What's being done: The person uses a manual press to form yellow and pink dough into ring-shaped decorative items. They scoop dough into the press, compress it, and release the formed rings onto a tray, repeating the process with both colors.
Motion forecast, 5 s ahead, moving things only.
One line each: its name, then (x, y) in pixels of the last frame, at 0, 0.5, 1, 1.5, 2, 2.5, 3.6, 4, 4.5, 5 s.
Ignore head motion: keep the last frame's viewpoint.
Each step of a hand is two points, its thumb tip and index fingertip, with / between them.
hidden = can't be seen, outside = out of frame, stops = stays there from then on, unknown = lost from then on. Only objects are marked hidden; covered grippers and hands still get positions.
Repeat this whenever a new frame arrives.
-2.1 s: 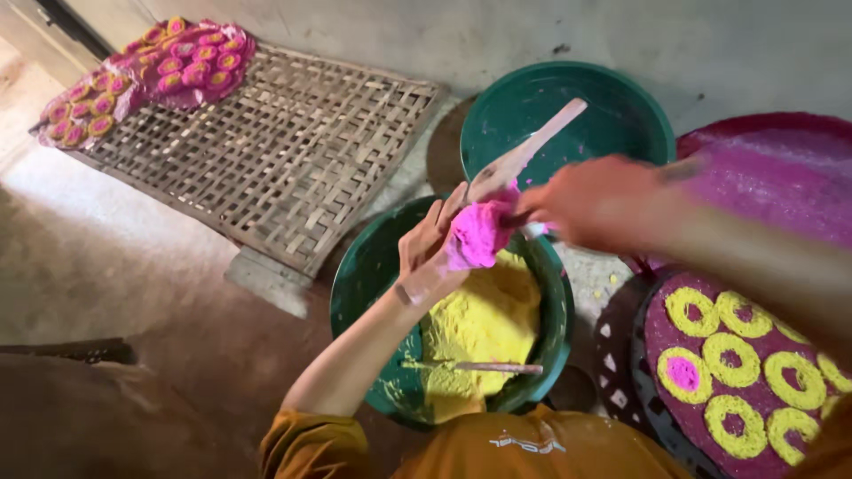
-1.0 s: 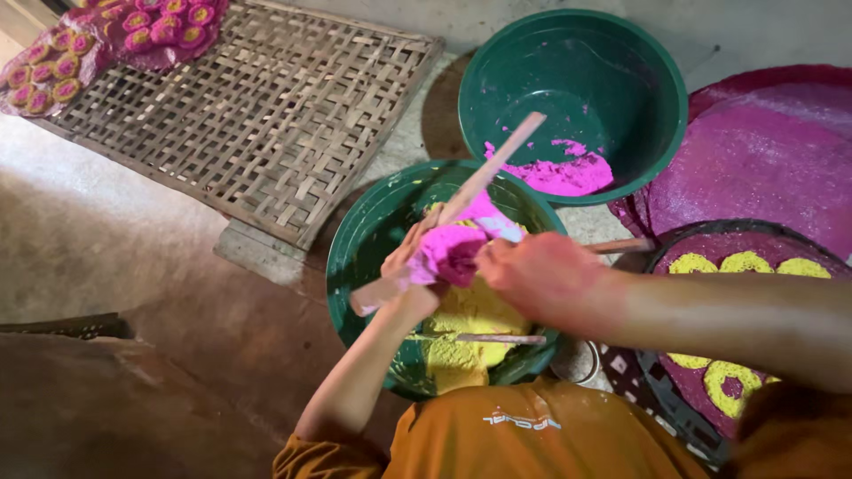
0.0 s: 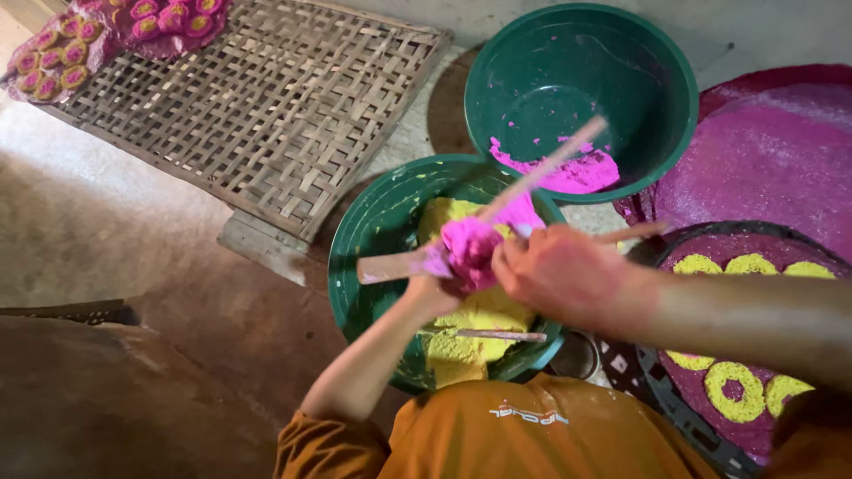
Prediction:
wooden hand press with brass nozzle: (466, 239) (459, 246) (458, 239) (420, 177) (430, 144) (423, 108) outside outside outside outside
wooden spatula with pink dough: (592, 239) (586, 266) (589, 267) (481, 238) (497, 209) (568, 174) (652, 263) stops
left hand: (478, 278)/(477, 250) (467, 248)/(463, 209) (474, 257)/(466, 216) (435, 195)/(415, 164) (440, 146)/(402, 102) (432, 184)/(431, 168) outside outside (780, 385)/(806, 370) (769, 359)/(801, 358)
right hand: (531, 269)/(513, 244) (525, 279)/(509, 257) (519, 279)/(502, 249) (490, 251)/(476, 219) (501, 217)/(489, 186) (575, 172)/(574, 165) outside outside outside outside

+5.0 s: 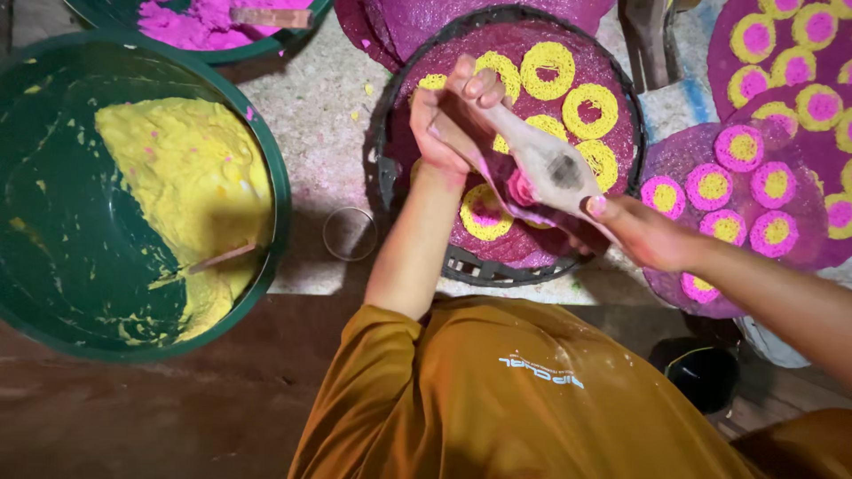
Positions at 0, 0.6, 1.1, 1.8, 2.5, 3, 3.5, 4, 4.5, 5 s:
wooden hand press with brass nozzle: (546, 170) (542, 125) (551, 127) (552, 175) (496, 173) (519, 130) (506, 104) (524, 51) (501, 55) (584, 90)
left hand: (435, 93)/(462, 75) (437, 20)/(457, 14) outside (401, 182)/(363, 143) (363, 89)/(393, 93) (389, 42)/(415, 21) (386, 11)/(408, 15) outside outside outside
right hand: (596, 206)/(563, 227) (585, 162)/(565, 184) (594, 166)/(562, 170) (623, 219)/(559, 226) (551, 199)/(541, 240) (584, 161)/(546, 187) (550, 136)/(542, 170) (579, 81)/(563, 123) (544, 85)/(550, 128) (622, 125)/(613, 159)

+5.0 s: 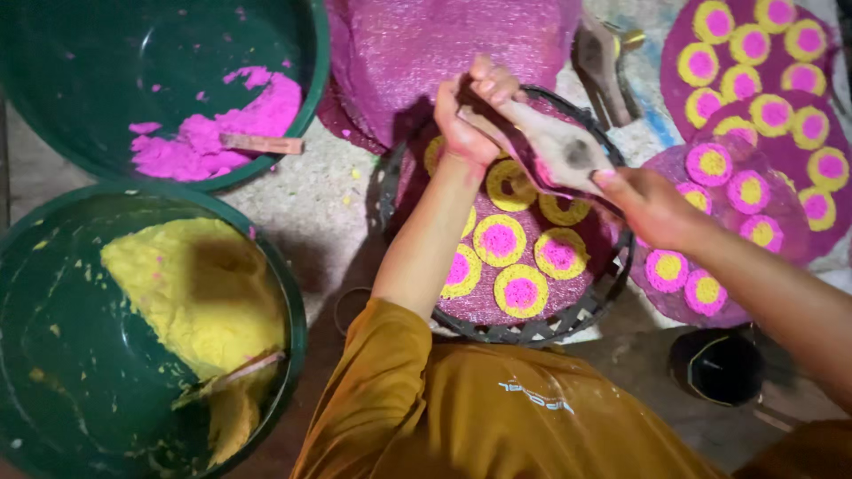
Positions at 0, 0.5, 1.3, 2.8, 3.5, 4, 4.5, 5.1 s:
wooden hand press with brass nozzle: (559, 153) (548, 158) (639, 167) (524, 86) (544, 59) (658, 170) (694, 297) (597, 347)
left hand: (457, 75)/(474, 78) (460, 64)/(479, 79) (558, 66)/(577, 83) outside/(453, 12) (485, 64)/(491, 73) (658, 232)/(681, 167) (747, 417)/(813, 413) (632, 478)/outside
right hand: (601, 178)/(597, 205) (583, 179)/(575, 195) (669, 196)/(654, 217) (565, 102)/(561, 103) (588, 86)/(577, 113) (660, 191)/(625, 243) (661, 287)/(658, 356) (603, 305)/(589, 386)

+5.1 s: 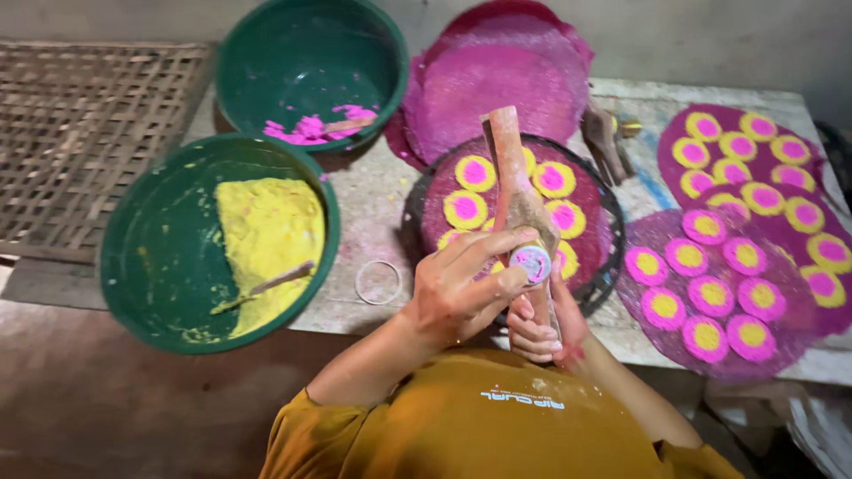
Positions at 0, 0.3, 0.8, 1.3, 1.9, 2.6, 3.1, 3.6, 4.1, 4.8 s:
wooden hand press with brass nozzle: (526, 233) (407, 210) (363, 195) (264, 54) (255, 36) (208, 146) (197, 275) (210, 223) (247, 199) (233, 191)
left hand: (523, 286)/(526, 270) (395, 263)/(372, 243) (244, 252)/(216, 161) outside/(190, 4) outside (220, 128)/(225, 108) (204, 280)/(231, 259) (195, 243)/(228, 208) (237, 242)/(277, 245) (243, 255)/(274, 257)
right hand: (557, 261)/(535, 317) (461, 243)/(439, 298) (398, 233)/(368, 270) (300, 64)/(339, 100) (267, 39)/(295, 60) (246, 147)/(268, 121) (225, 236)/(263, 244) (284, 236)/(316, 222) (325, 89)/(313, 98) (243, 148)/(204, 117)

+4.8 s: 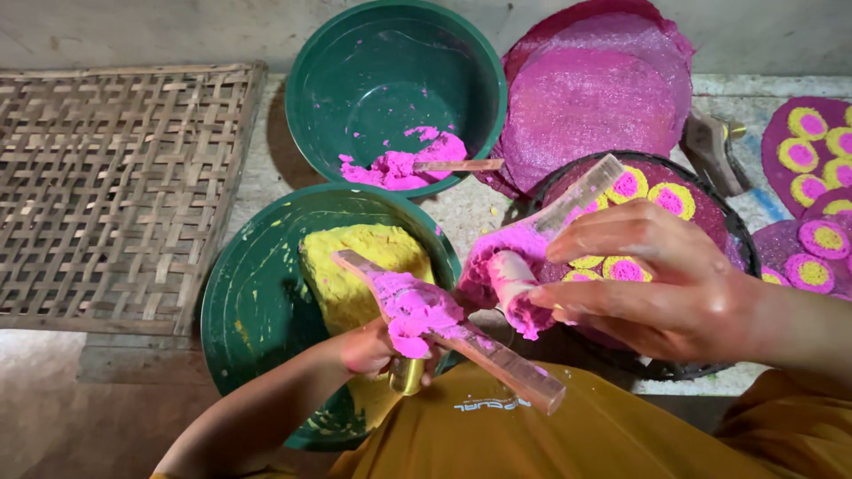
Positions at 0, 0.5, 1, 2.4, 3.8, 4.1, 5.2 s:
wooden hand press with brass nozzle: (453, 306) (432, 286) (431, 301) (252, 172) (368, 183) (327, 116) (364, 131)
wooden spatula with pink dough: (459, 165) (459, 165) (459, 165) (458, 151) (475, 182) (384, 106) (439, 125)
left hand: (424, 350)/(446, 343) (437, 332)/(443, 311) (406, 297)/(390, 245) (287, 188)/(271, 171) (373, 197)/(370, 156) (336, 130)/(315, 99) (366, 151)/(335, 96)
right hand: (565, 312)/(542, 292) (589, 209)/(582, 197) (503, 310)/(492, 287) (429, 158)/(431, 152) (427, 212)/(414, 199) (413, 139)/(389, 103) (437, 136)/(429, 132)

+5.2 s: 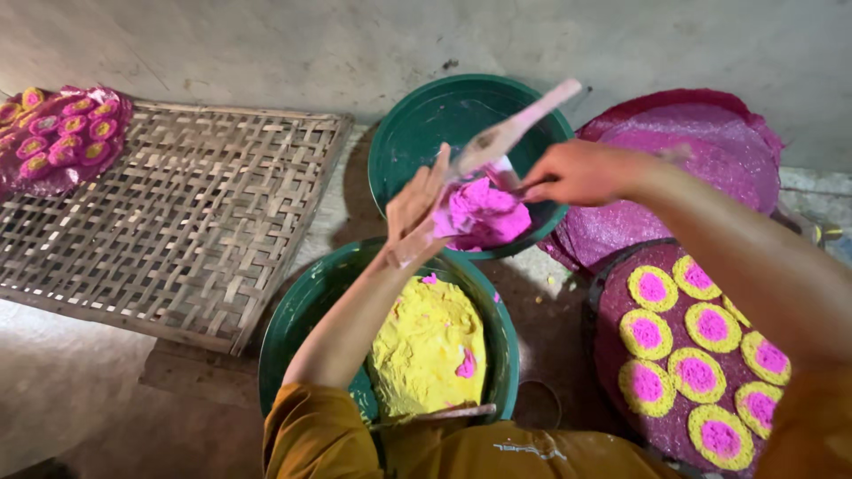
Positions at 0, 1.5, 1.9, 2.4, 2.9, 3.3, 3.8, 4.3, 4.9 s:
wooden hand press with brass nozzle: (459, 186) (396, 225) (401, 207) (368, 235) (248, 386) (280, 390) (281, 386) (280, 380) (432, 358)
wooden spatula with pink dough: (532, 189) (591, 297) (506, 279) (477, 312) (492, 270) (525, 264) stops
left hand: (457, 205)/(439, 153) (433, 237)/(407, 193) (426, 220)/(408, 188) (408, 245)/(404, 233) (295, 401)/(282, 393) (324, 407)/(295, 394) (327, 404)/(288, 391) (327, 395)/(287, 382) (431, 439)/(425, 414)
right hand: (533, 201)/(523, 195) (556, 264)/(535, 228) (539, 290)/(522, 261) (491, 285)/(476, 254) (492, 275)/(482, 254) (477, 367)/(478, 365) (460, 297)/(446, 297) (467, 222)/(450, 227) (536, 322)/(505, 222)

